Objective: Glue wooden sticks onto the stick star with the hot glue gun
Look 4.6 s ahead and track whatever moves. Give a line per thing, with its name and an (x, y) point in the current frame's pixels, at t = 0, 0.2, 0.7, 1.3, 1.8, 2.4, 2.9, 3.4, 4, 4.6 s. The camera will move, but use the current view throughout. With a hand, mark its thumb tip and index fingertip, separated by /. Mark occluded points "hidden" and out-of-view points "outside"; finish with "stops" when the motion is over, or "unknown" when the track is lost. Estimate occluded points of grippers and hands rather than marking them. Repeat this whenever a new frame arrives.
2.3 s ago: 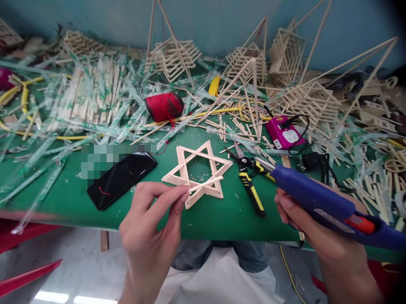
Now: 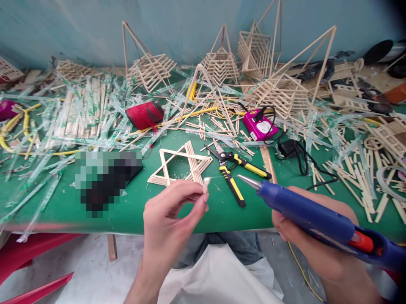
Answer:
blue hot glue gun: (317, 217) (320, 216) (314, 219) (310, 217) (312, 218) (313, 218) (308, 213) (288, 187) stops
short wooden stick: (206, 187) (194, 170) (207, 157) (205, 157) (208, 158) (209, 159) (202, 159) (172, 174) (187, 184) (193, 176)
left hand: (206, 198)/(209, 197) (207, 177)/(203, 179) (226, 162)/(215, 165) (223, 160)/(212, 165) (221, 159)/(212, 166) (223, 161)/(216, 166) (212, 160)/(207, 160) (165, 188)/(167, 184) (179, 191)/(182, 189) (169, 188)/(158, 165)
right hand: (273, 211)/(281, 227) (275, 210)/(285, 227) (276, 213)/(293, 233) (273, 213)/(284, 229) (275, 215)/(286, 231) (275, 215)/(287, 231) (276, 206)/(288, 217) (308, 200)/(302, 178) (191, 190)/(189, 185) (198, 175)/(197, 179)

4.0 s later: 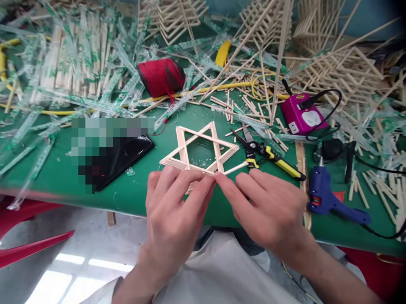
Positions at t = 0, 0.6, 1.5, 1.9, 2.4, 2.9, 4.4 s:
short wooden stick: (219, 175) (222, 166) (190, 165) stops
left hand: (207, 182)/(214, 182) (186, 174)/(179, 145) (183, 166)/(180, 166) stops
right hand: (225, 184)/(221, 177) (230, 165)/(228, 170) (206, 160)/(207, 169) (199, 162)/(202, 167) (200, 162)/(199, 168) (235, 153)/(230, 141) (211, 164)/(206, 160)

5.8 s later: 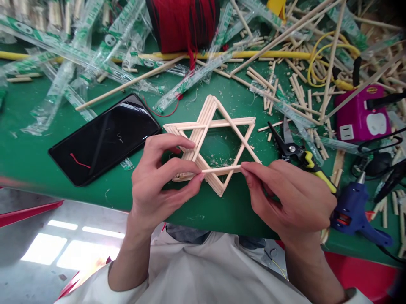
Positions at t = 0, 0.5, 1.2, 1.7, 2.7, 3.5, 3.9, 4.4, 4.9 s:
wooden stick star: (213, 146) (214, 146) (215, 146) (214, 146) (214, 146) (214, 150) (212, 154) stops
short wooden stick: (218, 170) (219, 169) (220, 169) (219, 168) (218, 169) (220, 162) (215, 163) stops
left hand: (201, 168)/(203, 174) (202, 169)/(202, 162) (201, 169)/(201, 173) (200, 166)/(202, 173) (203, 168)/(202, 158) (189, 175)/(183, 162) (188, 174)/(179, 164) (186, 172)/(178, 166) (185, 172)/(179, 167)
right hand: (246, 169)/(243, 169) (274, 164)/(288, 145) (250, 166)/(248, 161) (249, 167)/(247, 167) (247, 166)/(247, 162) (253, 172)/(254, 160) (244, 171)/(250, 172) (243, 171)/(249, 176) (240, 170)/(249, 174)

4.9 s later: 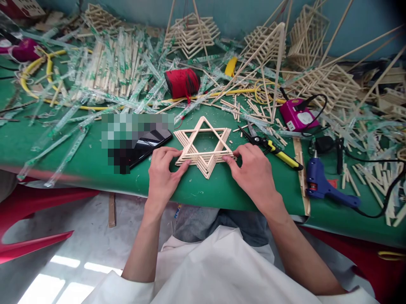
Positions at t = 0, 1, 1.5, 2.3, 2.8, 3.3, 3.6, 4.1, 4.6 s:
wooden stick star: (204, 147) (205, 147) (205, 146) (204, 150) (205, 148) (205, 148) (204, 148) (204, 145) (211, 140)
short wooden stick: (207, 153) (208, 153) (206, 153) (205, 157) (207, 156) (208, 154) (207, 155) (207, 160) (211, 163)
left hand: (188, 159)/(184, 157) (198, 166)/(183, 152) (200, 166)/(184, 152) (193, 162)/(185, 154) (199, 152)/(194, 139) (199, 152)/(196, 140) (197, 162)/(189, 141) (193, 163)/(188, 148) (190, 165)/(186, 154)
right hand: (224, 156)/(232, 159) (220, 157)/(231, 156) (211, 166)/(229, 155) (217, 162)/(227, 152) (221, 155)/(222, 144) (221, 154)/(221, 145) (220, 155)/(220, 144) (228, 159)/(226, 145) (235, 163)/(239, 149)

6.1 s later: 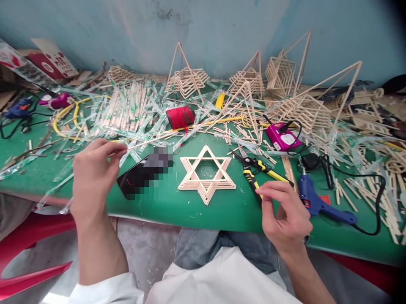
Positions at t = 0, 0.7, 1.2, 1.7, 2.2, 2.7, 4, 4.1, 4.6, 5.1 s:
long wooden stick: (149, 141) (207, 167) (191, 154) (225, 140) (208, 153) (205, 159) (204, 157) (203, 156) (212, 146) (216, 149)
left hand: (126, 149)/(129, 150) (181, 162)/(191, 162) (190, 154)/(189, 139) (191, 157)/(197, 155) (188, 152)/(191, 152) (184, 158)/(187, 155) (187, 157)/(187, 155) (187, 154)/(185, 154) (170, 142)/(170, 151) (172, 146)/(175, 147)
right hand: (265, 195)/(257, 194) (240, 176)/(233, 175) (230, 175)/(224, 175) (228, 181)/(218, 175) (235, 158)/(228, 156) (232, 163)/(224, 160) (230, 160)/(221, 157) (230, 160)/(220, 156) (226, 149)/(226, 144) (234, 152)/(222, 148)

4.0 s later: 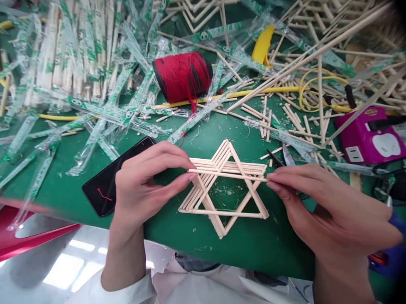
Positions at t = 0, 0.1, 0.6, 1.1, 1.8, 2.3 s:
long wooden stick: (228, 175) (228, 176) (267, 180) (263, 173) (224, 175) (241, 176)
left hand: (196, 171)/(197, 172) (196, 171)/(194, 174) (161, 151)/(162, 162) (166, 152)/(173, 152) (198, 172)/(203, 174) (203, 171)/(207, 173)
right hand: (275, 183)/(265, 182) (277, 184)/(265, 184) (315, 204)/(334, 204) (316, 195)/(286, 181) (251, 181)/(240, 180) (264, 180)/(259, 170)

